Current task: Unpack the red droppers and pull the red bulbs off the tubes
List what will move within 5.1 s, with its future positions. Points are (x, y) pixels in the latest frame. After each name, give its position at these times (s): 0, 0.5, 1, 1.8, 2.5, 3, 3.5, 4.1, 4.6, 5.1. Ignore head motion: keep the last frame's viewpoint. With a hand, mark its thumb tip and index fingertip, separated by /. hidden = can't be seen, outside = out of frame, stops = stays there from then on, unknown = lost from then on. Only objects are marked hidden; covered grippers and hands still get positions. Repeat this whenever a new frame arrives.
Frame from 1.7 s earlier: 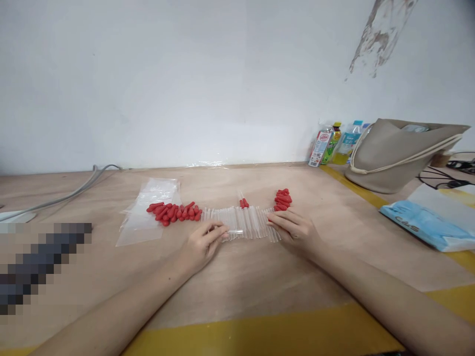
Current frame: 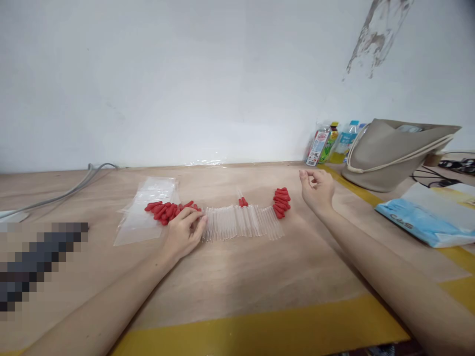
clear dropper tube: (240, 192) (240, 192) (238, 192) (242, 239) (230, 230) (235, 210) hidden hidden hidden hidden
red rubber bulb: (244, 202) (245, 203) (254, 195) hidden hidden (286, 181) (284, 190) hidden hidden hidden
clear dropper tube: (238, 193) (238, 193) (238, 193) (238, 193) (238, 193) (238, 193) (238, 193) (238, 193) (250, 220) (248, 236)
red rubber bulb: (240, 203) (240, 203) (240, 203) (240, 203) (240, 203) (240, 203) (240, 203) (241, 204) (264, 222) (260, 236)
left hand: (205, 218)/(206, 216) (199, 213)/(201, 207) (208, 220)/(208, 203) (239, 239)/(243, 240) (224, 233)/(229, 230) (232, 218)/(239, 215) (251, 235)/(252, 222) (222, 213)/(214, 197) (240, 226)/(245, 210) (248, 235)/(250, 237)
right hand: (301, 173)/(298, 177) (240, 197)/(246, 198) (253, 197)/(252, 190) (252, 241)/(247, 237) (277, 217)/(273, 211) (288, 183)/(288, 181) (290, 179)/(290, 182) (241, 201)/(245, 201) (262, 221)/(260, 218) (259, 240)/(255, 235)

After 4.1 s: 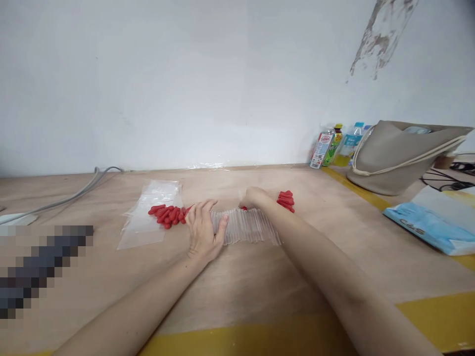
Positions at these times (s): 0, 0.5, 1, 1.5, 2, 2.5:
clear dropper tube: (241, 199) (254, 225) (251, 241) (253, 245) (255, 247) (245, 212)
red rubber bulb: (244, 208) (268, 227) (264, 242) (264, 247) (268, 248) (302, 180)
left hand: (225, 216)/(217, 201) (243, 230)/(249, 214) (251, 240)/(253, 242) (251, 245)/(254, 249) (249, 245)/(253, 249) (239, 222)/(251, 212)
right hand: (244, 205)/(248, 204) (266, 226)/(263, 222) (262, 245)/(259, 239) (267, 251)/(259, 246) (278, 251)/(265, 248) (300, 185)/(298, 178)

